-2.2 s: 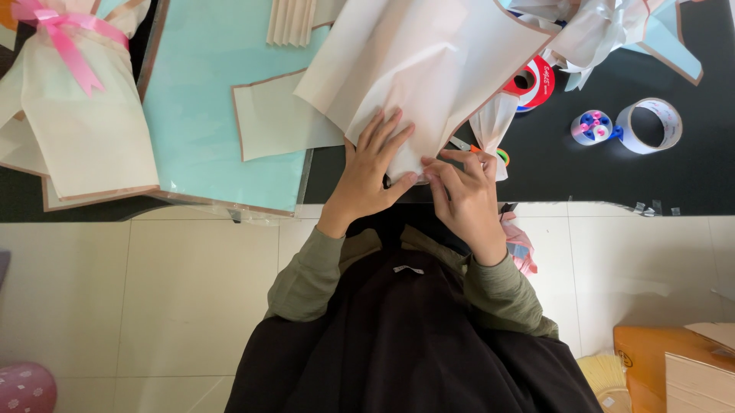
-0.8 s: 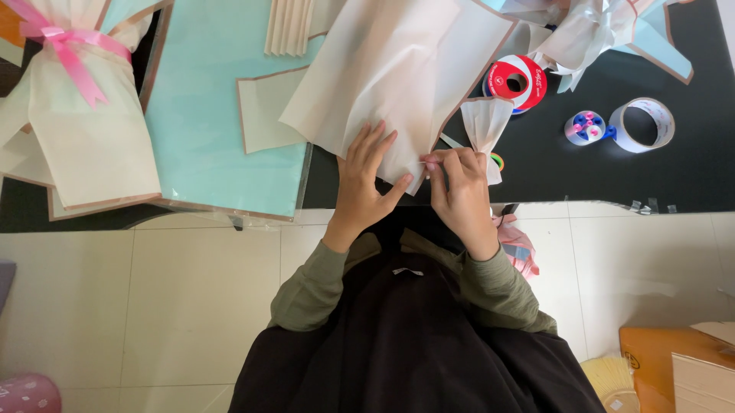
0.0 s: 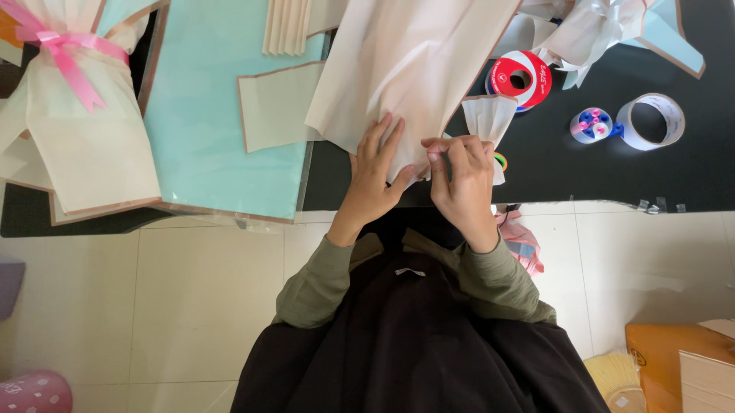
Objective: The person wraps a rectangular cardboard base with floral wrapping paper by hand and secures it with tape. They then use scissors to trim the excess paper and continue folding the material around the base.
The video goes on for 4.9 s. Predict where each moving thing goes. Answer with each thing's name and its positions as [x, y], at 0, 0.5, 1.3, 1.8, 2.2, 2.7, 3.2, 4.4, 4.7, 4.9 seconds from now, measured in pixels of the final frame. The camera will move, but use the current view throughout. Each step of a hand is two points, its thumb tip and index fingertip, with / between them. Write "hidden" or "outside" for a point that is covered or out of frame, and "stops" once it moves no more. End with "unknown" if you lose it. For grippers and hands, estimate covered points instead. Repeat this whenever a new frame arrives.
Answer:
cardboard base wrapped in pale pink paper: [427, 89] [406, 102] stops
curled cream wrapping sheet: [373, 75] [358, 86] [317, 105] stops
small strip of clear tape: [430, 155] [493, 165] [443, 204] [447, 209] [452, 212] [453, 214] [443, 215] [417, 217] stops
left hand: [414, 167]/[403, 121] [404, 157]/[381, 121] [435, 211]/[435, 199] [439, 222]/[442, 212] [436, 238]/[450, 230] [442, 231]/[453, 232] [441, 234]/[453, 246] [416, 238]/[415, 238] [422, 241]/[422, 238] [423, 241]/[424, 238]
right hand: [434, 148]/[433, 155] [505, 162]/[501, 166] [456, 195]/[461, 193] [460, 194]/[465, 189] [458, 196]/[464, 189] [457, 197]/[465, 189] [440, 209]/[445, 192] [459, 215]/[461, 198] [436, 218]/[422, 233] [437, 219]/[420, 220]

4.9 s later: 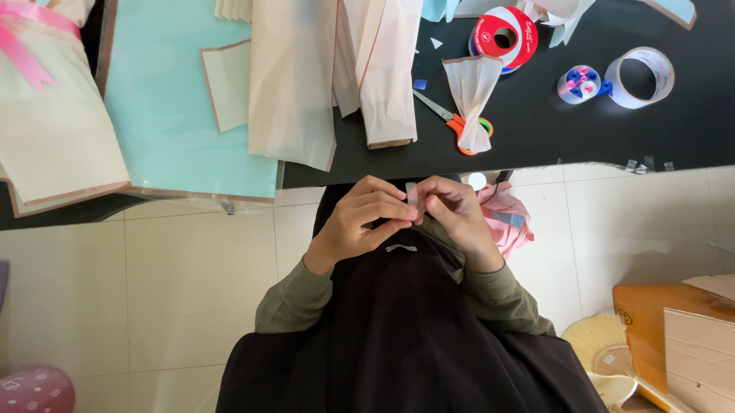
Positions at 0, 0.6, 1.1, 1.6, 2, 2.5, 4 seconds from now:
small strip of clear tape: [412, 196] [417, 204] [413, 206] [413, 204] [414, 205] [407, 203] [394, 195]
left hand: [413, 221]/[414, 217] [418, 224]/[416, 226] [413, 219]/[414, 217] [413, 214]/[415, 210] [412, 211]/[413, 205] [406, 204]/[403, 198] [393, 186]/[383, 174]
right hand: [427, 197]/[409, 198] [412, 194]/[415, 189] [412, 205]/[416, 200] [404, 210]/[408, 201] [408, 211]/[417, 203] [402, 210]/[414, 208] [393, 201]/[392, 203]

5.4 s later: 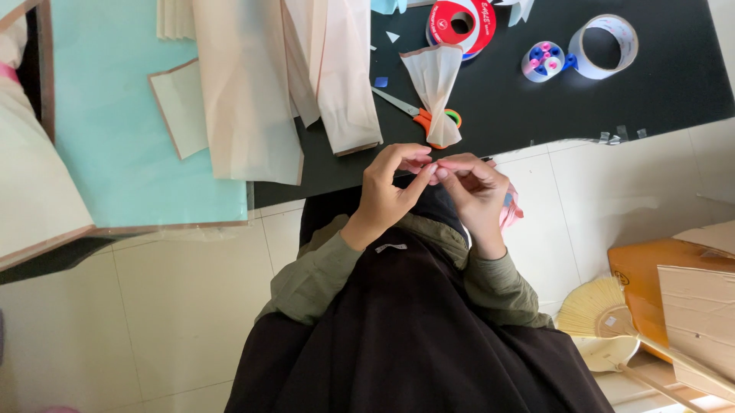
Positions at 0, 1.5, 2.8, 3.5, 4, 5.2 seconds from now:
cardboard base wrapped in pale pink paper: [340, 71] [340, 71] [334, 64] [316, 101] [304, 107] [313, 121]
curled cream wrapping sheet: [247, 89] [247, 89] [144, 113] [143, 137] stops
left hand: [433, 163]/[429, 150] [395, 198]/[395, 188] [151, 196]/[144, 170] [374, 214]/[334, 142] [362, 206]/[293, 143] [369, 223]/[268, 141]
right hand: [437, 170]/[438, 160] outside [346, 175]/[374, 116] [406, 232]/[402, 157] [376, 216]/[371, 189] [360, 197]/[366, 197]

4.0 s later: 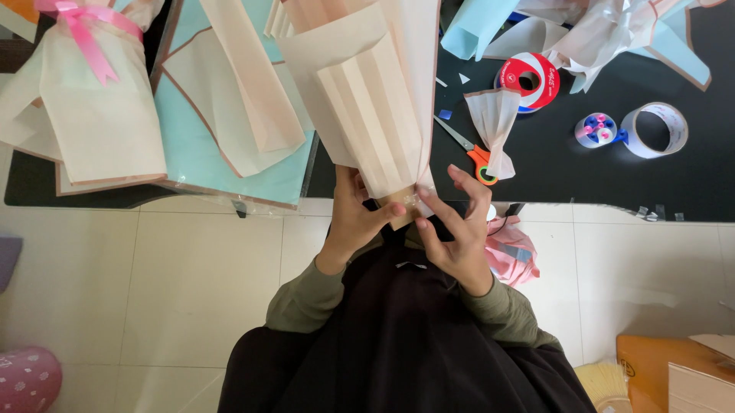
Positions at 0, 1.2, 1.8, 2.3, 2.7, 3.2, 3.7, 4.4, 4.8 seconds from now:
cardboard base wrapped in pale pink paper: [377, 109] [388, 120] [388, 116] [389, 115] [392, 117] [392, 118] [387, 116] [400, 102] [415, 96]
left hand: [403, 208]/[355, 140] [412, 221]/[341, 129] [400, 210]/[344, 132] [404, 202]/[344, 128] [398, 194]/[351, 138] [398, 197]/[356, 140] [391, 191]/[359, 139] [401, 187]/[327, 123] [395, 173]/[374, 138]
right hand: [419, 216]/[421, 191] [407, 197]/[413, 198] [406, 200]/[405, 181] [404, 198]/[405, 193] [405, 194]/[407, 197] [407, 199]/[411, 202] [433, 196]/[430, 182] [412, 196]/[437, 147] [409, 186]/[455, 148]

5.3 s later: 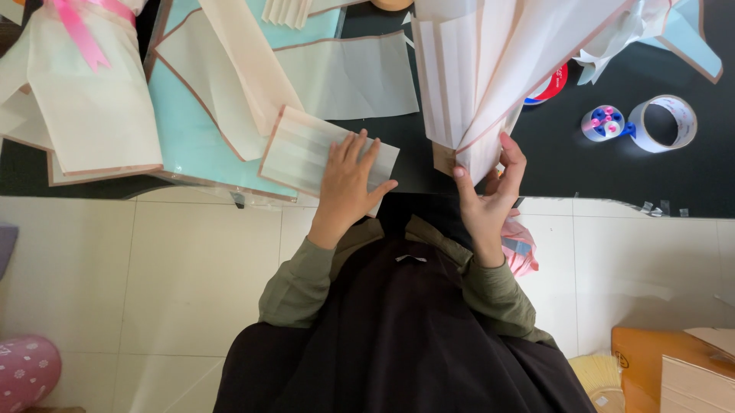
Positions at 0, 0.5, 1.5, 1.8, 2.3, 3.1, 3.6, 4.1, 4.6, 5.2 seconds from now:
cardboard base wrapped in pale pink paper: [482, 80] [489, 80] [421, 91] [433, 96] [425, 94] [405, 90] [404, 89] [392, 97] [397, 102] [395, 106]
pleated cream paper rectangle: [324, 158] [321, 79] [304, 17] stops
small gathered paper fan: [506, 116] [506, 116] [506, 116] [506, 116] [506, 116] [506, 116] [506, 116] [506, 116] [521, 116] [501, 113]
left hand: [398, 181]/[377, 143] [372, 133]/[392, 127] [386, 173]/[393, 146] [384, 173]/[399, 148] [410, 196]/[402, 171] [409, 180]/[405, 181] [410, 180]/[404, 185] [419, 191]/[412, 171] [413, 199]/[409, 186] [399, 196]/[392, 195]
right hand: [454, 167]/[507, 137] [462, 172]/[509, 144] [429, 220]/[474, 174] [428, 210]/[454, 160] [422, 206]/[463, 161] [405, 198]/[449, 156] [412, 204]/[442, 161] [436, 202]/[433, 170] [511, 172]/[506, 160] [507, 176]/[498, 156]

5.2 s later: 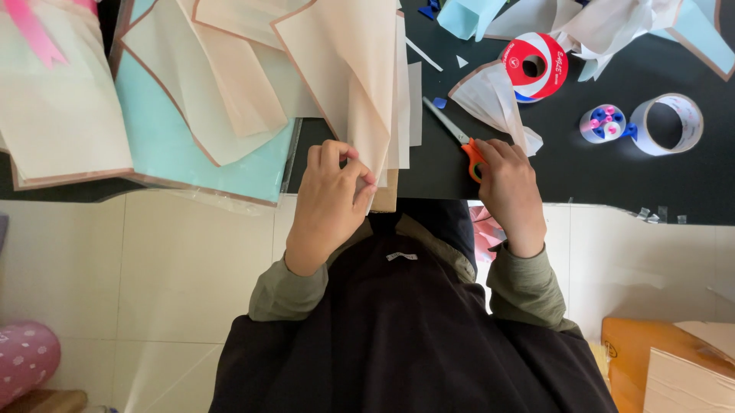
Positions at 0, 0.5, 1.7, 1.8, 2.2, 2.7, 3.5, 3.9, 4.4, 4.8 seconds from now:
cardboard base wrapped in pale pink paper: [365, 92] [352, 88] [359, 93] [359, 94] [351, 94] [352, 97] [355, 97] [355, 96] [349, 93] [357, 94]
orange-handled scissors: [467, 143] [424, 218] [405, 234] [406, 233] [406, 234] [409, 243] [408, 241] [410, 239] [417, 242] [410, 245]
left hand: [371, 188]/[362, 187] [365, 176]/[359, 180] [367, 184]/[363, 179] [368, 186]/[362, 182] [369, 177]/[361, 183] [377, 172]/[370, 174] [379, 167]/[378, 160] [371, 176]/[382, 158] [370, 178]/[369, 167] [374, 189]/[367, 182]
right hand: [487, 167]/[478, 145] [433, 259]/[429, 221] [432, 280]/[398, 253] [433, 279]/[400, 251] [421, 277]/[396, 245] [428, 286]/[398, 251] [436, 279]/[400, 254] [436, 278]/[403, 250] [439, 285]/[407, 252] [431, 287]/[401, 254]

